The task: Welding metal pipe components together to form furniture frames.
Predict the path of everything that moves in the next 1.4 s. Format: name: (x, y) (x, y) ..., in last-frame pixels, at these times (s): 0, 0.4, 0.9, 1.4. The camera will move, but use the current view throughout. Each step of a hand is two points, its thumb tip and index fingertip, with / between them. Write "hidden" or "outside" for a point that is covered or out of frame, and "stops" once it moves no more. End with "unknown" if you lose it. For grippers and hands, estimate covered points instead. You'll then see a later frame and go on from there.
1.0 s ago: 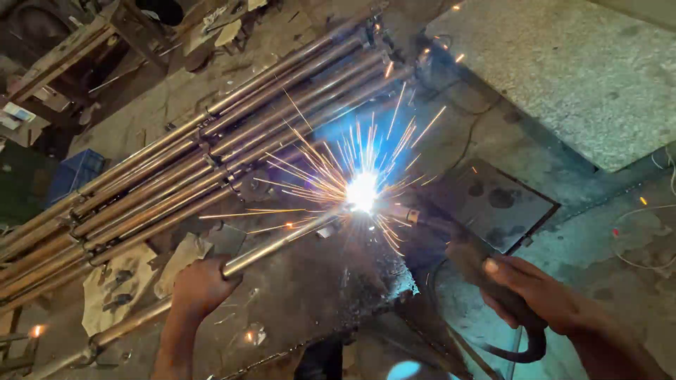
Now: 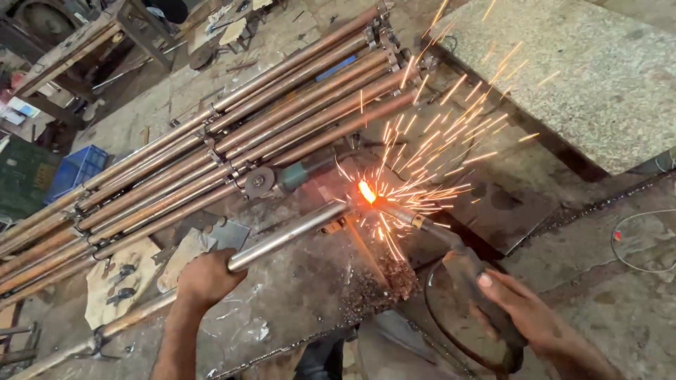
long steel pipe with welded brackets: (206, 278) (185, 275) (145, 311) (169, 281)
black MIG welding torch: (465, 269) (466, 269) (517, 319) (520, 314)
left hand: (244, 271)/(237, 263) (235, 257)/(227, 250) (236, 280)/(227, 279) (238, 227)/(232, 232)
right hand: (483, 275)/(469, 297) (479, 279)/(466, 283) (531, 326)/(522, 343) (527, 334)/(532, 321)

